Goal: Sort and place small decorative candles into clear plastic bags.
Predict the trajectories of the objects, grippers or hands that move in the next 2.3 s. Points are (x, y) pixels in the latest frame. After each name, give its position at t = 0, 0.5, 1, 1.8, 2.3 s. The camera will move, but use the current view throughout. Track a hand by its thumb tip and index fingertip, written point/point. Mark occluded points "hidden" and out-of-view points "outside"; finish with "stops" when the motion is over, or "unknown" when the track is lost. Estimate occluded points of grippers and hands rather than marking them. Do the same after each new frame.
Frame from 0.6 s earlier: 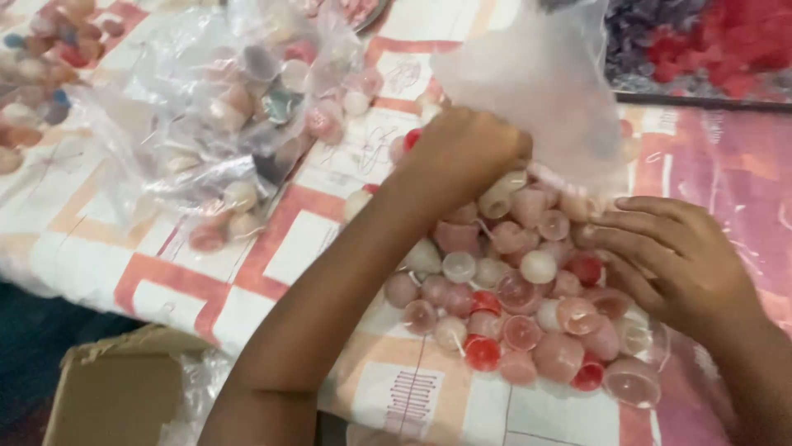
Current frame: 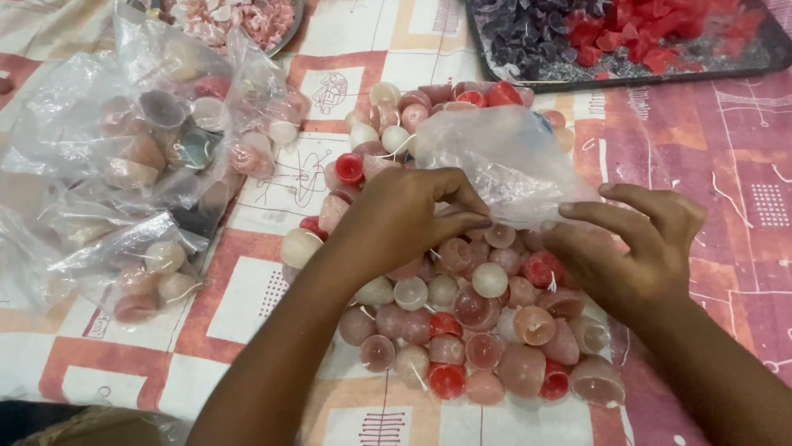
empty clear plastic zip bag: (505, 164) (527, 191) (537, 171) (534, 161) (555, 113)
left hand: (485, 227)/(474, 214) (472, 164)/(463, 158) (533, 243)/(560, 201) (529, 238)/(567, 199) (451, 139)/(515, 79)
right hand: (540, 243)/(557, 233) (540, 264)/(561, 253) (541, 288)/(536, 241) (558, 269)/(543, 239) (498, 230)/(484, 187)

